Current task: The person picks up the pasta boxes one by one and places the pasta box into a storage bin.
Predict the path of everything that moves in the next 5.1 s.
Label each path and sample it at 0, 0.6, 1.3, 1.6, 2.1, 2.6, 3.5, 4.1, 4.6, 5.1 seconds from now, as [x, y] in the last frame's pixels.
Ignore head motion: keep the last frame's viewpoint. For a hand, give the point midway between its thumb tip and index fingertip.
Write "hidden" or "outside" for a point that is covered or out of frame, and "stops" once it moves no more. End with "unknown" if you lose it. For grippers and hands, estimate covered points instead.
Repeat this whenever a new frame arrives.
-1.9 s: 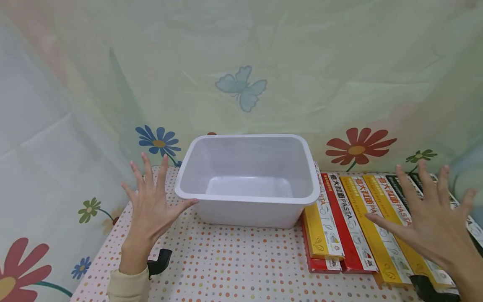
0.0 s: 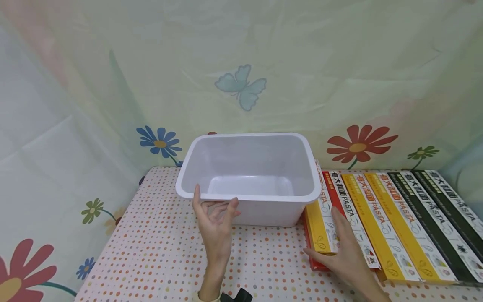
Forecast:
yellow pasta box: [321, 211] [321, 211] [321, 211] [320, 209] [325, 209] [345, 208] [360, 189] [310, 185] [287, 177] [277, 178]
right hand: [329, 225] [328, 227] [331, 228] [332, 229] [341, 231] [366, 241] [397, 230] [354, 215] [326, 192] [313, 182]

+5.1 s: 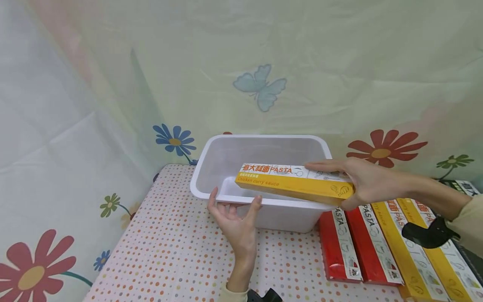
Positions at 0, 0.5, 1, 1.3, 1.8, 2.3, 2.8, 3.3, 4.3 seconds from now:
yellow pasta box: [293, 181] [281, 182] [274, 186] [267, 186] [260, 187] [260, 188] [261, 188] [259, 195] [259, 195]
right hand: [332, 187] [316, 183] [304, 188] [297, 189] [290, 191] [290, 192] [292, 193] [290, 188] [349, 185]

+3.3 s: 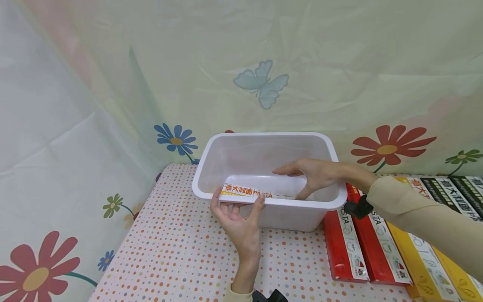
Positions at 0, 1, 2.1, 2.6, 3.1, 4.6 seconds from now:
right hand: [294, 187] [355, 184] [381, 231] [357, 244] [355, 243] [348, 251]

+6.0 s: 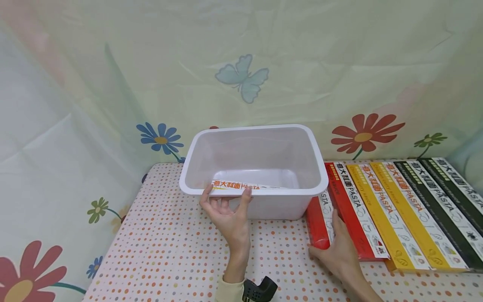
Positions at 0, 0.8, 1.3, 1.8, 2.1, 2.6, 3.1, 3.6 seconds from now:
red pasta box: [319, 207] [329, 206] [354, 191] [391, 174] [382, 161] [334, 153] [312, 149] [295, 148]
right hand: [333, 227] [344, 221] [379, 219] [426, 208] [421, 194] [379, 180] [354, 168] [334, 157]

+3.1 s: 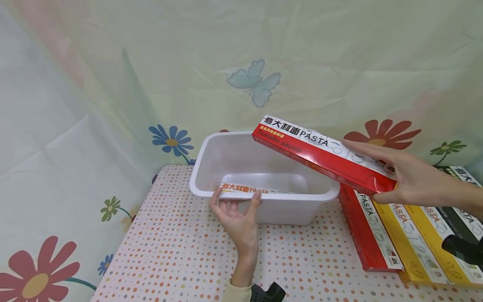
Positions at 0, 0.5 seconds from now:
red pasta box: [322, 154] [304, 152]
right hand: [367, 173] [345, 162]

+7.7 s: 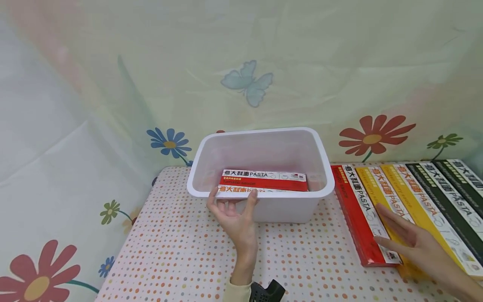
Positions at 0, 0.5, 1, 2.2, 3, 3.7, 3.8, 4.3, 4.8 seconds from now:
red pasta box: [361, 213] [361, 213] [358, 212] [358, 212] [354, 211] [351, 209] [352, 208] [359, 208] [376, 204]
right hand: [386, 218] [384, 221] [383, 220] [379, 250] [371, 241] [370, 234] [371, 234] [381, 233] [407, 234]

